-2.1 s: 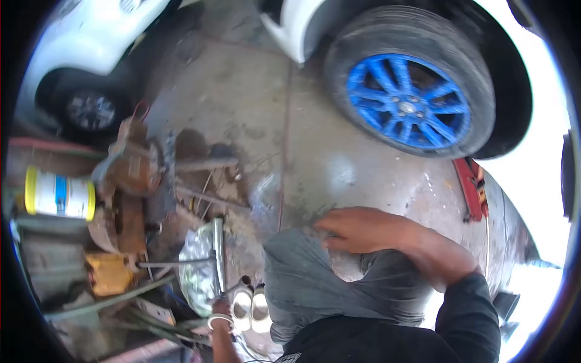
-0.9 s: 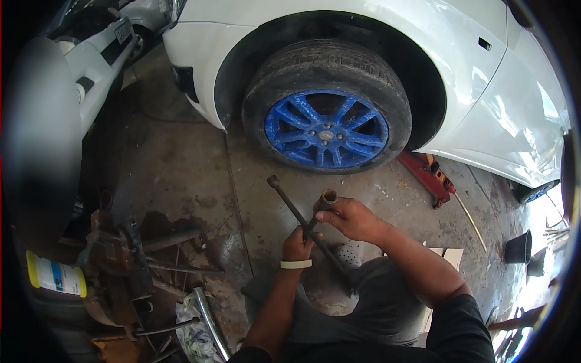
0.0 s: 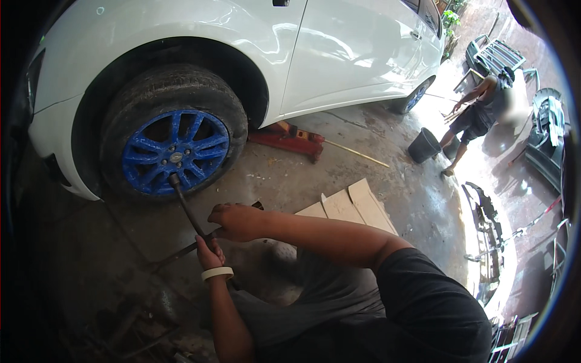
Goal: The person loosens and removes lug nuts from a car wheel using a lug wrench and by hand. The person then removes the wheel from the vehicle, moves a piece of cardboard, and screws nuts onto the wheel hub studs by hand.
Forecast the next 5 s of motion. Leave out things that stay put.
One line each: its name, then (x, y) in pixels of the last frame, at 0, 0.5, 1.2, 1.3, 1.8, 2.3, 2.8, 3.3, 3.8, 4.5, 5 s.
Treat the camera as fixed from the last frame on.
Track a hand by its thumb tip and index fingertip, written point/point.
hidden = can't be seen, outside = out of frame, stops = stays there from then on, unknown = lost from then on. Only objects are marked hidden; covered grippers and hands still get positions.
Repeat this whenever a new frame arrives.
metal cross lug wrench: (205, 240) (212, 250) (202, 211) (203, 205) (196, 199) (195, 198) (189, 203) (188, 206) (172, 218) (181, 216) (199, 207)
left hand: (192, 236)/(214, 241) (194, 256)/(220, 255) (218, 276)/(217, 261) (227, 269)/(220, 252) (217, 246)/(216, 238) (217, 244)/(216, 237) (211, 247)/(203, 247) (158, 178)/(145, 183) (123, 189)/(118, 194) (133, 195)/(131, 199) (156, 216)/(156, 218)
right hand: (218, 235)/(213, 221) (221, 260)/(217, 254) (199, 217)/(200, 215) (200, 210)/(199, 209) (193, 204)/(193, 204) (193, 203)/(193, 202) (187, 205)/(187, 204) (182, 216)/(181, 208) (198, 223)/(198, 222) (202, 223)/(203, 221) (222, 192)/(223, 192)

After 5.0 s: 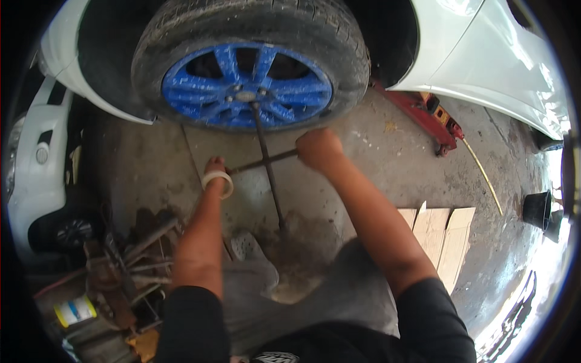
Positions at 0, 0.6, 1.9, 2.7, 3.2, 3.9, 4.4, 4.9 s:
metal cross lug wrench: (267, 161) (254, 151) (253, 161) (257, 164) (255, 196) (254, 163) (249, 165) (249, 157)
left hand: (213, 152)/(215, 152) (262, 156)/(254, 155) (244, 165)/(253, 172) unknown
right hand: (300, 157)/(302, 155) (253, 151)/(258, 144) (251, 202)/(251, 205) (253, 188)/(255, 191) (250, 178)/(247, 183) (252, 180)/(256, 186) (247, 172)/(247, 179) (243, 167)/(240, 175)

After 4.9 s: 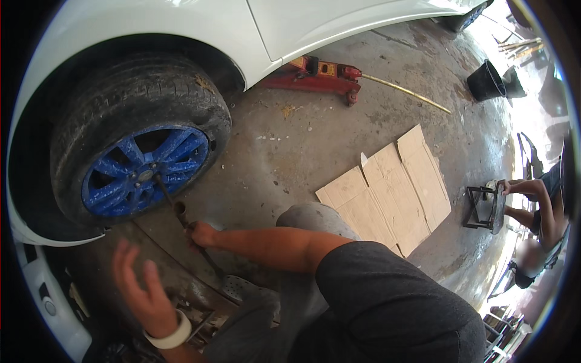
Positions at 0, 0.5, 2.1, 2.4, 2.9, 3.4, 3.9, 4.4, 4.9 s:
left hand: (149, 267)/(137, 251) (218, 286)/(209, 277) (219, 258)/(218, 255) (219, 259)/(218, 255) (222, 257)/(220, 256) (218, 258)/(213, 260) (212, 260)/(206, 261) (214, 251)/(218, 249) (219, 241)/(219, 239)
right hand: (182, 230)/(186, 236) (184, 231)/(187, 235) (193, 238)/(199, 240) (191, 235)/(196, 239) (196, 231)/(199, 234) (190, 234)/(198, 235) (188, 234)/(190, 237) (193, 227)/(196, 227) (197, 227)/(202, 228)

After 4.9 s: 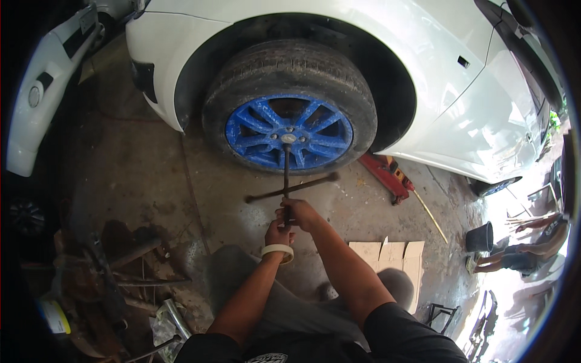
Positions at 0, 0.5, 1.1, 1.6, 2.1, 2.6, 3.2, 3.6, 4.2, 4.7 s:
metal cross lug wrench: (286, 191) (281, 193) (270, 202) (264, 211) (257, 214) (258, 213) (268, 196) (266, 193) (269, 184) (269, 183)
metal lug nut: hidden (286, 146) (287, 147) (286, 148) (291, 163) (310, 236) (306, 233) stops
left hand: (288, 224)/(287, 223) (281, 220)/(282, 223) (268, 225)/(266, 229) (260, 233)/(256, 236) (255, 235)/(249, 238) (257, 234)/(258, 241) (269, 218)/(271, 224) (270, 217)/(271, 221) (273, 211)/(272, 215) (270, 219)/(262, 218)
right hand: (283, 201)/(282, 206) (296, 200)/(292, 204) (288, 153)/(284, 152) (287, 148)/(284, 148) (290, 166)/(291, 167) (311, 234)/(312, 234) (322, 182)/(311, 187) (320, 181)/(313, 186) (311, 188)/(303, 188) (322, 186)/(316, 188)

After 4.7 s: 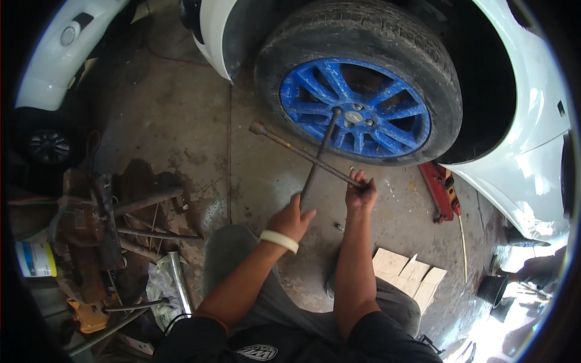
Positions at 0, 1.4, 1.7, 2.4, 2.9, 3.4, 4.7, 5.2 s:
left hand: (306, 204)/(298, 200) (301, 212)/(296, 215) (301, 216)/(295, 220) (300, 205)/(301, 215) (269, 128)/(269, 138) (267, 132)/(272, 141) stops
right hand: (373, 180)/(367, 180) (379, 181)/(372, 185) (382, 179)/(375, 188) (408, 161)/(396, 172) (414, 158)/(395, 164) (408, 155)/(394, 171) (424, 168)/(395, 167) (424, 161)/(398, 161)

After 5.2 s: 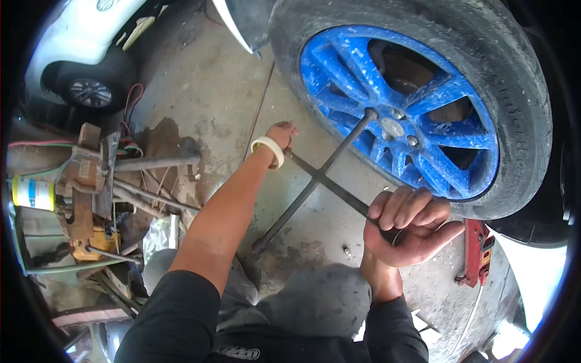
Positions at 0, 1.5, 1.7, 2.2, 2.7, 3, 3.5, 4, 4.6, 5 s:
metal cross lug wrench: (320, 176) (320, 210) (328, 211) (348, 200) (355, 189) (355, 188) (372, 183) (365, 190) (354, 187) (354, 182)
left hand: (293, 121)/(295, 133) (323, 213)/(326, 227) (334, 215)/(338, 230) (353, 209)/(353, 222) (358, 203)/(360, 210) (360, 200)/(365, 205) (348, 246)/(347, 233) (342, 221)/(340, 223) (311, 126)/(311, 134) (375, 184)/(375, 194)
right hand: (464, 231)/(424, 221) (402, 238)/(400, 238) (430, 235)/(426, 236) (461, 229)/(456, 228) (468, 234)/(456, 242) (468, 229)/(453, 228) (461, 222)/(450, 222) (479, 225)/(455, 227) (488, 222)/(463, 255) (242, 126)/(254, 148)

